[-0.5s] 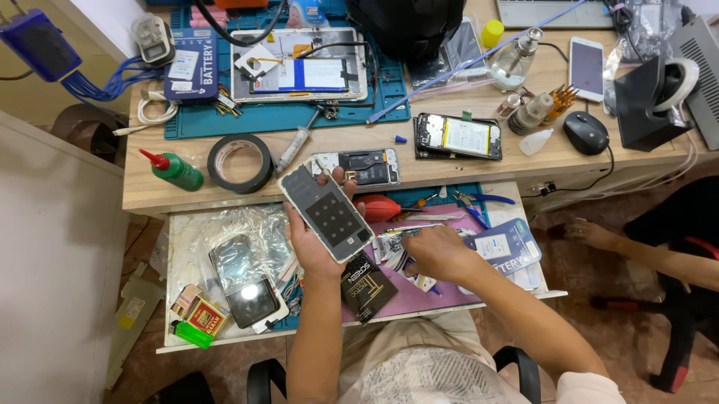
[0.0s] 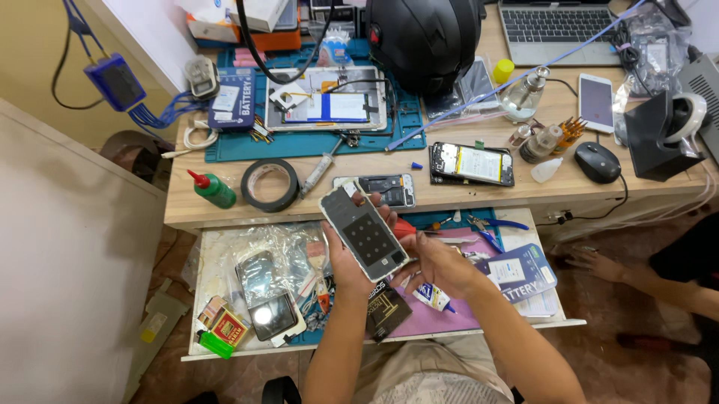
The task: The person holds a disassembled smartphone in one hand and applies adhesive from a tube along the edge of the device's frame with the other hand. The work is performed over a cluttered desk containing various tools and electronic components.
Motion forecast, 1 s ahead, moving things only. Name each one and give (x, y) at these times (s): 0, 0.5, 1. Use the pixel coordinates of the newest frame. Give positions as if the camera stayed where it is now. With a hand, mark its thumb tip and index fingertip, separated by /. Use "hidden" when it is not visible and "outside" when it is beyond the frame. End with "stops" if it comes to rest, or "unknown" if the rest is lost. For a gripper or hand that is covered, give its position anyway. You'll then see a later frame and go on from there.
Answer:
disassembled smartphone with dark screen and white frame: (363, 232) (376, 245) (410, 222)
left hand: (324, 227)/(359, 199) (342, 236)/(373, 215) (342, 239)/(373, 220)
right hand: (421, 239)/(390, 254) (422, 266)/(376, 287) (441, 266)/(414, 256)

